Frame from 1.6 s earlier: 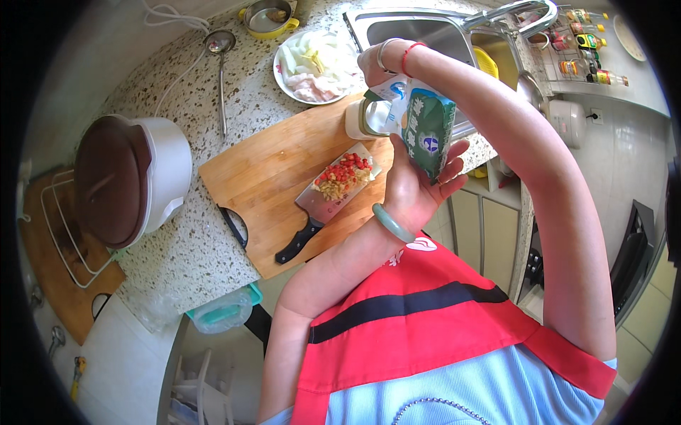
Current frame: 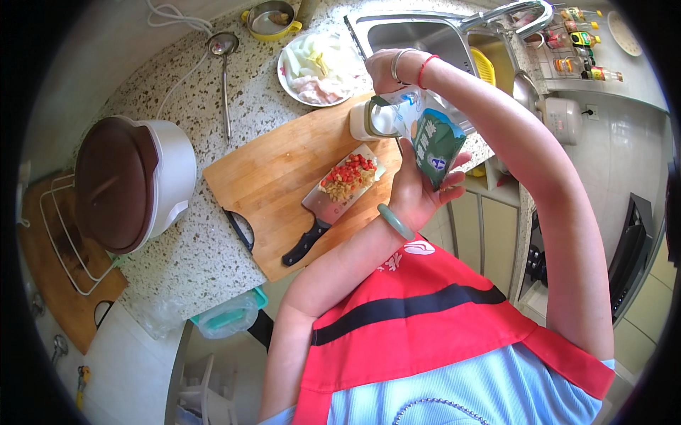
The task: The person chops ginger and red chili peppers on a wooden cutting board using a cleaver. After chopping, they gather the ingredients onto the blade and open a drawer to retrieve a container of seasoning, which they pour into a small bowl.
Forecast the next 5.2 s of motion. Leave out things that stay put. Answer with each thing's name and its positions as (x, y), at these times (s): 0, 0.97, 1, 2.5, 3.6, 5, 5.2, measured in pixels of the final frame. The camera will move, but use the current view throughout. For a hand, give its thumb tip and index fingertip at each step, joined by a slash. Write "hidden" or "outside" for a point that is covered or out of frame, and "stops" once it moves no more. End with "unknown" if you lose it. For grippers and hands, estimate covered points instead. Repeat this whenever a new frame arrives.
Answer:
green and white seasoning packet: (426, 133) (425, 136) (425, 136) (351, 275) (230, 317) hidden hidden
translucent plastic bin liner: (228, 318) (228, 318) (228, 318) (228, 318) (228, 318) (233, 306) (233, 305)
left hand: (400, 137)/(449, 141) (397, 139)/(441, 147) (397, 138)/(440, 146) (354, 293)/(340, 275) (227, 317)/(225, 306) (223, 321)/(220, 318) (221, 324)/(219, 320)
right hand: (386, 90)/(390, 83) (383, 88)/(392, 81) (381, 89)/(393, 81) (373, 279)/(366, 267) (251, 320)/(226, 317) (236, 293)/(231, 285) (234, 302)/(226, 292)

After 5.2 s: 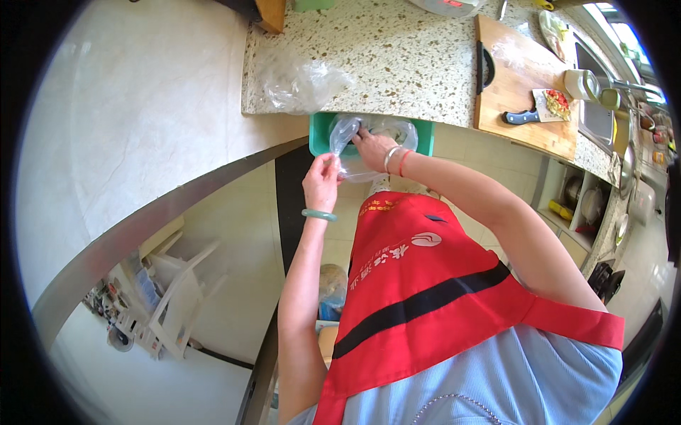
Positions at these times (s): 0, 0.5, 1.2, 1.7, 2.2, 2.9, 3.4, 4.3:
cream cabinet door with metal edge: hidden hidden (542, 153) (542, 153) (542, 153) (542, 153) (544, 153) (547, 182)
cream cabinet door with metal edge: hidden hidden (578, 174) (578, 174) (578, 174) (578, 174) (576, 171) (591, 192)
left hand: (337, 161)/(335, 157) (504, 193)/(508, 184) (588, 309)/(588, 308) (619, 314)/(619, 311) (651, 295)/(656, 290) (595, 200)/(595, 198) (555, 153)/(557, 149) (555, 182)/(550, 185)
right hand: (364, 152)/(359, 139) (449, 178)/(447, 174) (524, 205)/(510, 208) (631, 266)/(620, 268) (666, 266)/(662, 272) (586, 181)/(579, 177) (579, 169)/(569, 158) (576, 199)/(574, 200)

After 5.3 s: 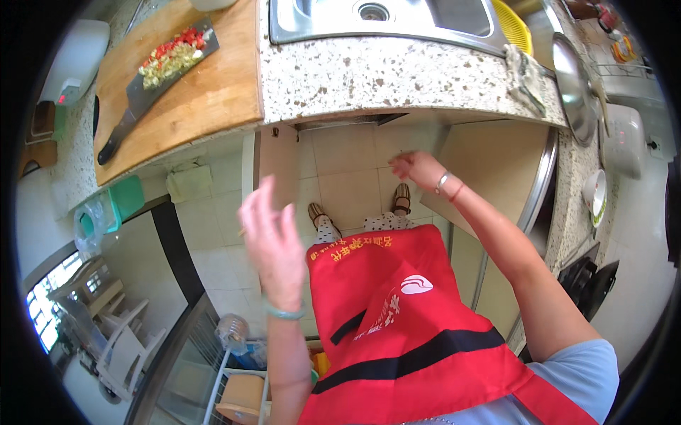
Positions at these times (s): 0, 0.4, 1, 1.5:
left hand: (287, 208)/(274, 181) (336, 131)/(333, 122) (325, 93)/(316, 86) (312, 90)/(315, 81)
right hand: (395, 161)/(392, 166) (368, 98)/(363, 103) (323, 63)/(341, 39) (324, 63)/(332, 52)

